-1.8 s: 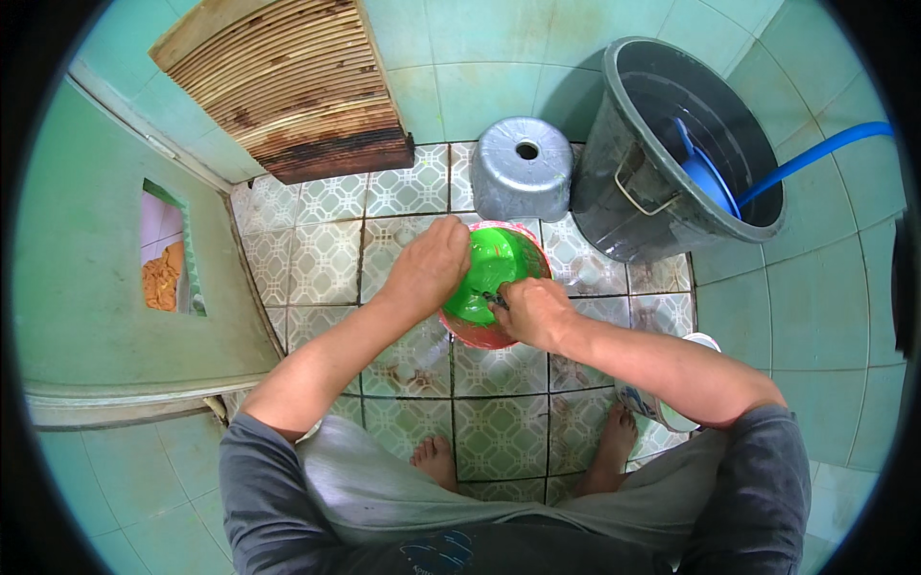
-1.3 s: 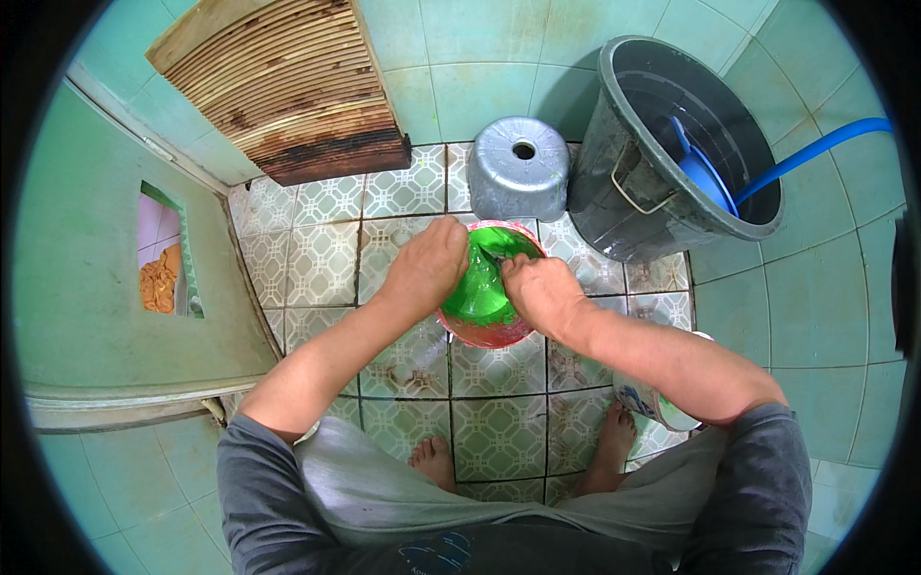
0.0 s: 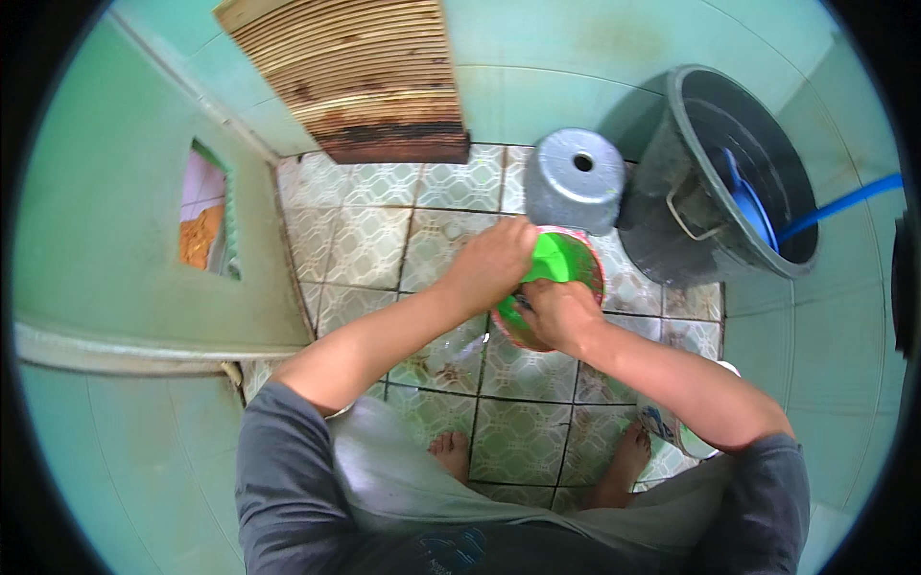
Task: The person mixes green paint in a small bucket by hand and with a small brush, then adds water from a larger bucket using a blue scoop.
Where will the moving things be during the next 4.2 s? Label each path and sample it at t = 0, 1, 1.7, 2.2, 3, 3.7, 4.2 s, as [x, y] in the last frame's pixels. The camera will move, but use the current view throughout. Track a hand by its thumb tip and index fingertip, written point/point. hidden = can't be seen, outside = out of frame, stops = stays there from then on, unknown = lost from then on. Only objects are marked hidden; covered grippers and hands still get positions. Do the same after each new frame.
red-rimmed bucket of green paint: [547, 287] [547, 292] [549, 293] [545, 290] [544, 289] [530, 277] [532, 281]
dark-handled paintbrush: [522, 299] [575, 283] [529, 297] [537, 311] [520, 303] [528, 294] [544, 269]
left hand: [531, 254]/[525, 240] [529, 256]/[528, 241] [529, 256]/[522, 243] [524, 253]/[518, 239] [517, 251]/[511, 240] [496, 244]/[485, 231] [501, 248]/[492, 233]
right hand: [523, 306]/[531, 300] [583, 290]/[592, 287] [534, 296]/[544, 291] [542, 320]/[552, 309] [524, 311]/[540, 305] [533, 302]/[545, 296] [539, 277]/[559, 273]

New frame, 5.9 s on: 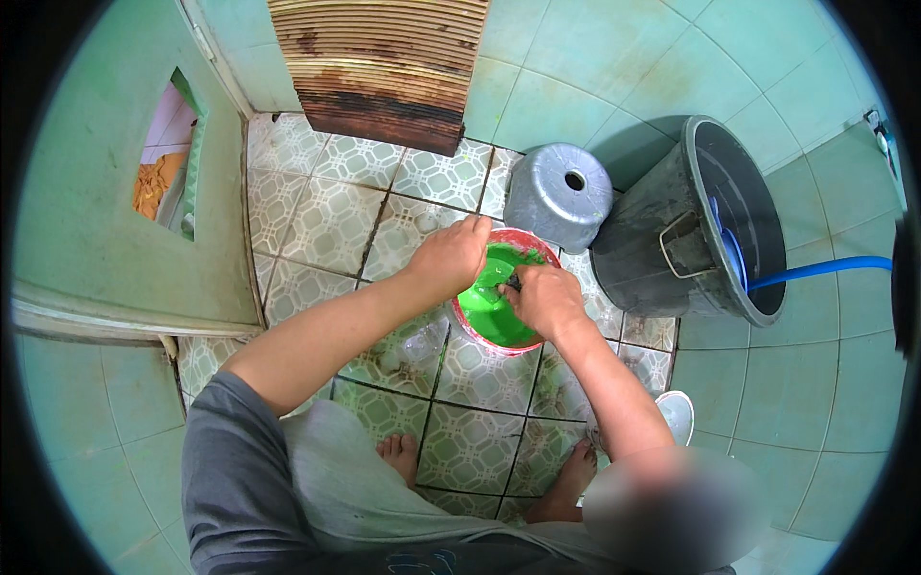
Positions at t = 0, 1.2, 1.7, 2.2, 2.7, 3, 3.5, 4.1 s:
dark-handled paintbrush: [511, 282] [517, 289] [501, 280] [506, 305] [492, 294] [502, 316] [491, 292] [518, 275]
right hand: [505, 292]/[522, 290] [518, 293]/[532, 296] [494, 288]/[513, 289] [508, 305]/[529, 299] [490, 302]/[509, 296] [505, 317]/[526, 308] [494, 298]/[513, 293] [515, 283]/[534, 277]

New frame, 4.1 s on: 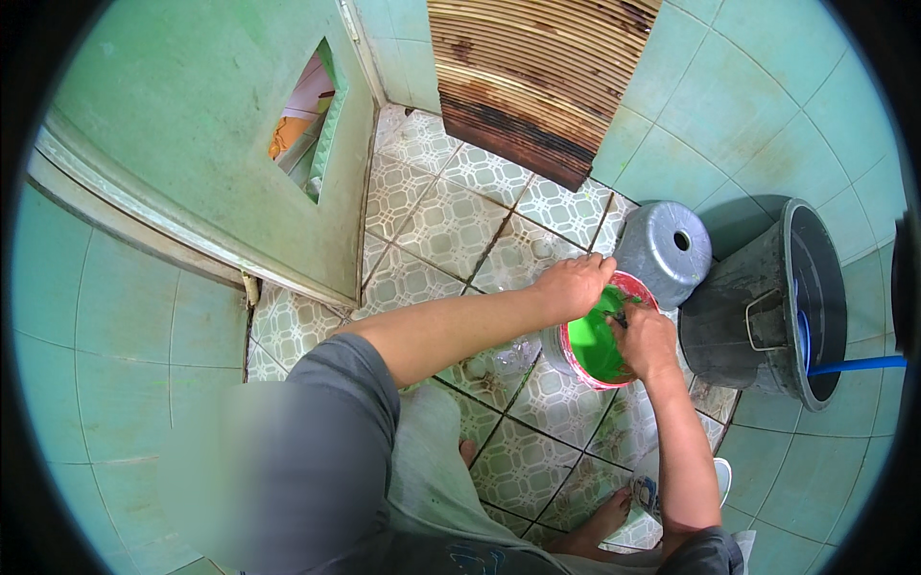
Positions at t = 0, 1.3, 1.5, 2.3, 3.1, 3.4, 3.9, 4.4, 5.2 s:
dark-handled paintbrush: [616, 316] [632, 318] [601, 324] [592, 334] [587, 342] [623, 326] [614, 318] [621, 327] [610, 330]
right hand: [611, 323]/[629, 322] [623, 326]/[640, 325] [599, 331]/[614, 326] [594, 337]/[608, 335] [592, 346]/[606, 338] [617, 334]/[633, 330] [609, 326]/[624, 322] [620, 335]/[630, 335] [612, 336]/[623, 333]

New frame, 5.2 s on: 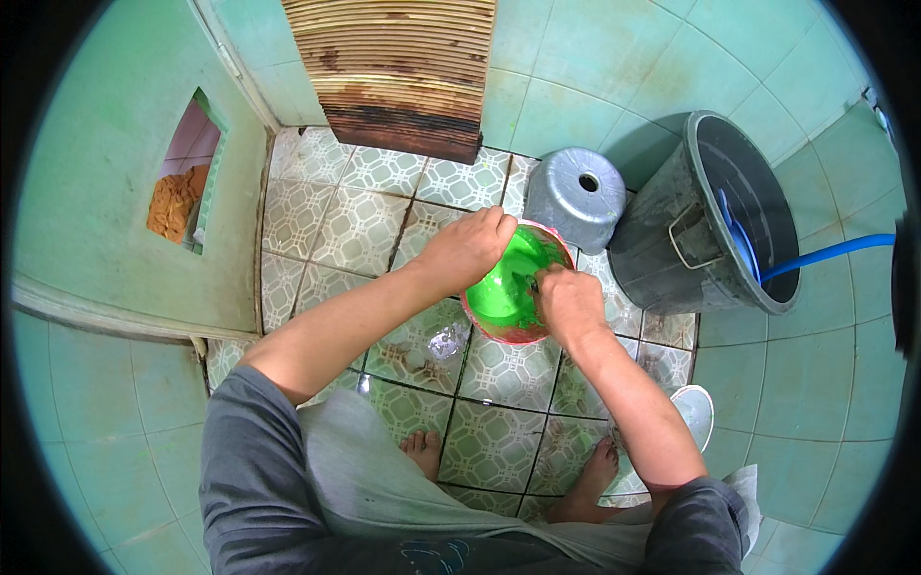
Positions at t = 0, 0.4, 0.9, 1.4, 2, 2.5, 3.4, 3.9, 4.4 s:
red-rimmed bucket of green paint: [517, 283] [517, 285] [522, 293] [520, 291] [519, 286] [514, 284] [510, 303] stops
dark-handled paintbrush: [534, 287] [535, 291] [502, 288] [516, 309] [496, 294] [532, 280] [529, 295] [534, 278] [535, 282]
left hand: [494, 244]/[499, 232] [498, 247]/[498, 236] [506, 255]/[504, 240] [504, 252]/[501, 241] [494, 252]/[500, 234] [498, 244]/[496, 230] [488, 261]/[487, 245] stops
right hand: [536, 293]/[548, 288] [543, 292]/[551, 294] [509, 285]/[526, 293] [523, 316]/[536, 314] [500, 301]/[512, 300] [545, 282]/[545, 282] [528, 301]/[547, 299] [542, 288]/[556, 272] [551, 270]/[562, 250]

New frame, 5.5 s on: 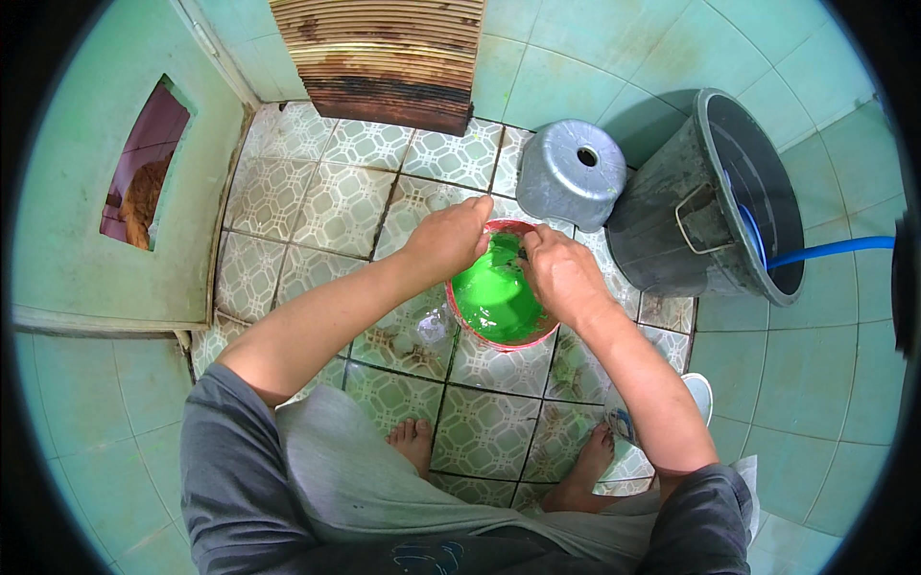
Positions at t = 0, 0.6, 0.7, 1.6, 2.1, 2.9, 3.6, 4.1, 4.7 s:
dark-handled paintbrush: [518, 260] [506, 296] [514, 288] [515, 286] [528, 265] [564, 278] [560, 284] [571, 291] [570, 286]
pale wooden-handled paintbrush: hidden hidden hidden hidden hidden hidden [494, 257] [479, 258] [473, 264]
left hand: [484, 237]/[479, 219] [484, 238]/[478, 220] [484, 238]/[479, 220] [485, 238]/[479, 220] [485, 239]/[480, 218] [484, 247]/[490, 240] [463, 251]/[482, 237] [463, 243]/[468, 231] [464, 240]/[458, 232]
right hand: [526, 262]/[532, 250] [517, 287]/[522, 273] [524, 275]/[529, 261] [524, 276]/[531, 266] [554, 248]/[563, 237] [593, 270]/[598, 254] [581, 278]/[588, 268] [600, 287]/[595, 280] [597, 303]/[599, 296]

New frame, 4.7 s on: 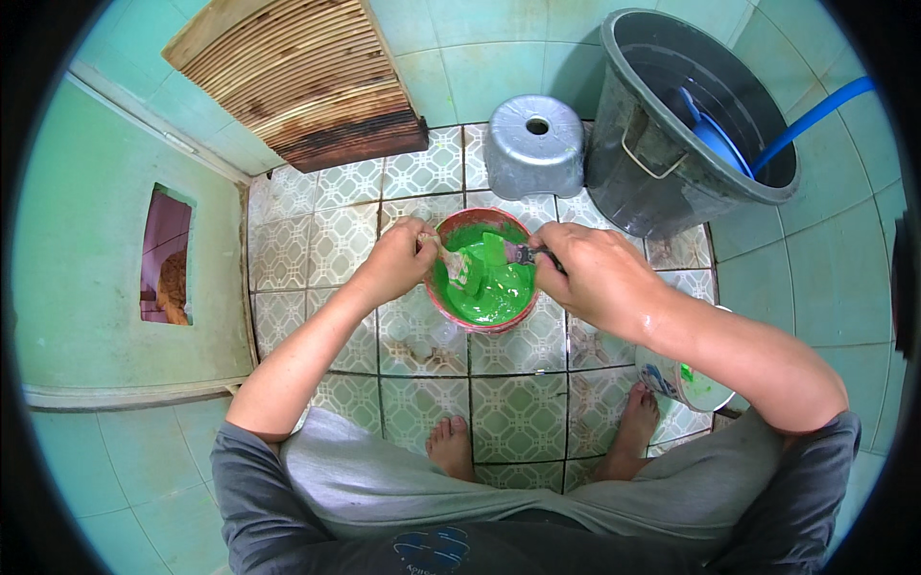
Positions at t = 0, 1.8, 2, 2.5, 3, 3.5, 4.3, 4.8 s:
pale wooden-handled paintbrush: [450, 260] [451, 243] [452, 245] [450, 244] [447, 243] [445, 244] [452, 244] [477, 250]
left hand: [434, 242]/[430, 236] [432, 245]/[440, 231] [430, 239]/[434, 227] [429, 232]/[426, 228] [427, 232]/[424, 226] [429, 227]/[423, 219] [432, 226]/[427, 219] [466, 234]/[456, 225]
right hand: [549, 261]/[554, 254] [538, 239]/[542, 228] [529, 238]/[538, 237] [526, 241]/[538, 241] [534, 242]/[546, 239] [522, 262]/[529, 253] [545, 235]/[547, 230] [540, 236]/[544, 231]

